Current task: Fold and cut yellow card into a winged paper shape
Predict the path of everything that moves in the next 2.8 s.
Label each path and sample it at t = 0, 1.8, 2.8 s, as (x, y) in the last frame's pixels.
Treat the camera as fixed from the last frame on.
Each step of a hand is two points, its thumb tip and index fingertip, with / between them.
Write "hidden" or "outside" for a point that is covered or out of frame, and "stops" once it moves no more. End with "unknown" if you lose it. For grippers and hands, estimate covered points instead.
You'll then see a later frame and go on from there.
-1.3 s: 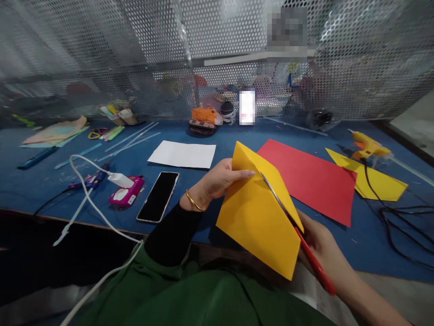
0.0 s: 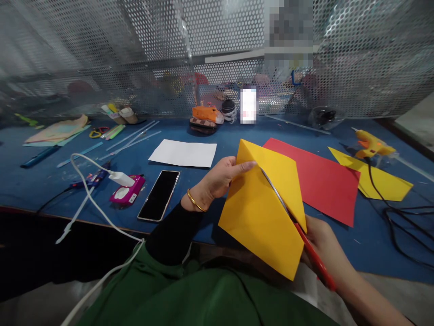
yellow folded card: (260, 208) (259, 150) (288, 121)
red and yellow handled scissors: (300, 230) hidden (284, 175)
left hand: (259, 166)/(260, 166) (226, 144)/(221, 140) (248, 161)/(243, 145)

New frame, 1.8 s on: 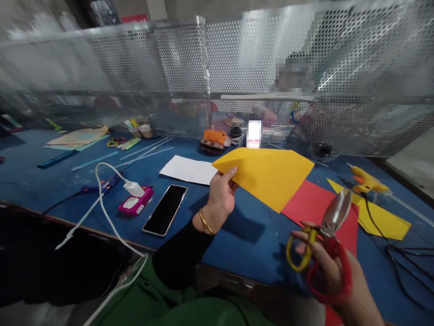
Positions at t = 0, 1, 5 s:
yellow folded card: (266, 176) (292, 156) (257, 190)
red and yellow handled scissors: hidden (286, 202) (340, 243)
left hand: (238, 168)/(232, 163) (258, 185)/(253, 170) (262, 196)/(259, 186)

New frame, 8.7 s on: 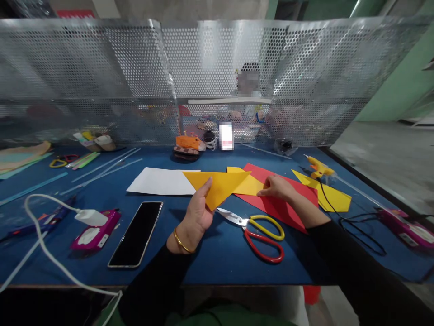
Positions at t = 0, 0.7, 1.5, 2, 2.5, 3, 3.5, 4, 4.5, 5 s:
yellow folded card: (217, 187) (226, 190) (223, 179) (225, 182) (223, 181) (240, 206) (233, 198) (235, 199) (251, 231) (249, 231)
yellow card offcut: (248, 184) (268, 166) stops
left hand: (212, 180)/(213, 177) (218, 180)/(222, 180) (210, 178)/(216, 176) (214, 181)/(219, 176) (218, 180)/(219, 178) (241, 197)/(240, 190) (234, 187)/(232, 189) (230, 184)/(229, 198) (249, 214)/(233, 223) (247, 221)/(239, 226)
right hand: (260, 185)/(262, 182) (257, 175)/(254, 175) (252, 187)/(256, 199) (257, 203)/(265, 219) (256, 214)/(263, 225) (255, 179)/(259, 180) (276, 173)/(272, 179) (260, 194)/(267, 204) (252, 168)/(257, 173) (259, 180)/(268, 187)

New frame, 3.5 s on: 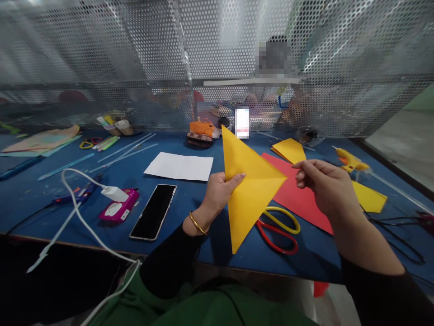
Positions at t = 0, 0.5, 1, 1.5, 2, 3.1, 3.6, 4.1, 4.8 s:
yellow folded card: (248, 186) (249, 186) (266, 220) (263, 220) (288, 190) (242, 169) (238, 183) stops
red and yellow handled scissors: (271, 226) (271, 226) (271, 226) (271, 226) (271, 226) (263, 218) (292, 237) (286, 218) (285, 217)
left hand: (250, 174)/(247, 177) (245, 172)/(242, 185) (264, 203)/(246, 211) (261, 210)/(252, 214) (241, 175)/(240, 182) (230, 173)/(230, 172) (186, 184)/(180, 179) (172, 196)/(161, 195) (172, 195)/(160, 193)
right hand: (300, 162)/(293, 169) (277, 184)/(284, 195) (271, 156)/(276, 162) (278, 169)/(287, 178) (329, 165)/(335, 172) (281, 231)/(267, 212) (312, 252)/(294, 228) (296, 228)/(292, 211) (295, 228)/(290, 211)

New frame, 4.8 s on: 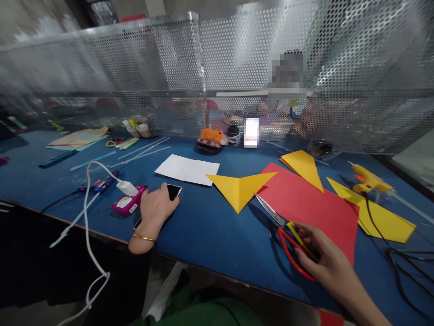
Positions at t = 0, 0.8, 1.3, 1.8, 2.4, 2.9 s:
red and yellow handled scissors: (286, 231) (285, 232) (288, 229) (310, 206) (315, 211) (315, 211)
left hand: (176, 195)/(167, 192) (175, 195)/(169, 194) (179, 195)/(168, 185) (231, 199)/(238, 193) (226, 199)/(233, 194) (239, 192)/(244, 191)
right hand: (297, 244)/(293, 226) (295, 245)/(292, 227) (299, 245)/(297, 228) (315, 214)/(316, 207) (249, 197)/(240, 190) (257, 199)/(246, 192)

